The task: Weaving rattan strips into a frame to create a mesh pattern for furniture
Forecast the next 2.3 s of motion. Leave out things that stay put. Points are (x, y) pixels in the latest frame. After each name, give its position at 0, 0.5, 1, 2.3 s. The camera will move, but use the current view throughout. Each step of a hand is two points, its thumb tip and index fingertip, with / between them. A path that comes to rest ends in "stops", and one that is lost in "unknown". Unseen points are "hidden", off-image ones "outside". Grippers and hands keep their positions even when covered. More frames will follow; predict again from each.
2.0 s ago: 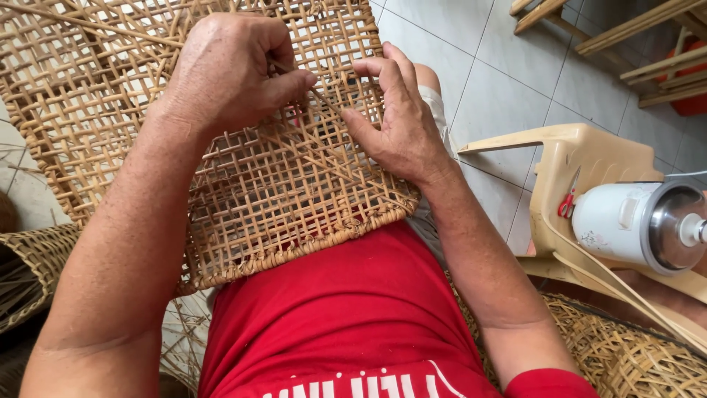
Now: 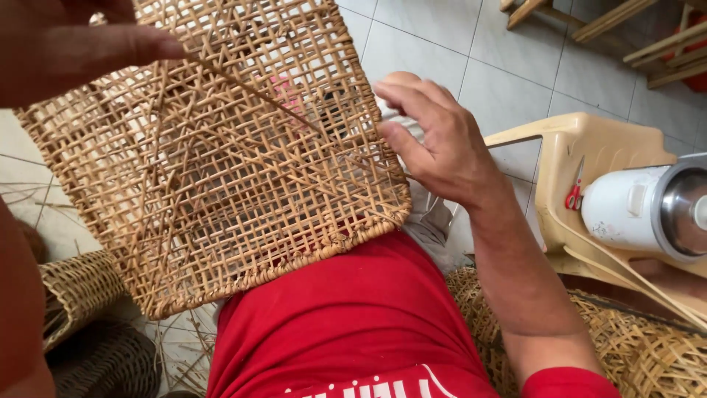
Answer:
thin rattan strip: hidden (259, 40) (314, 31) (412, 34)
woven rattan mesh frame: (221, 149) (195, 143) stops
right hand: (384, 129)/(376, 87) (293, 95)/(274, 93) (307, 88)/(284, 45) (382, 49)/(358, 55)

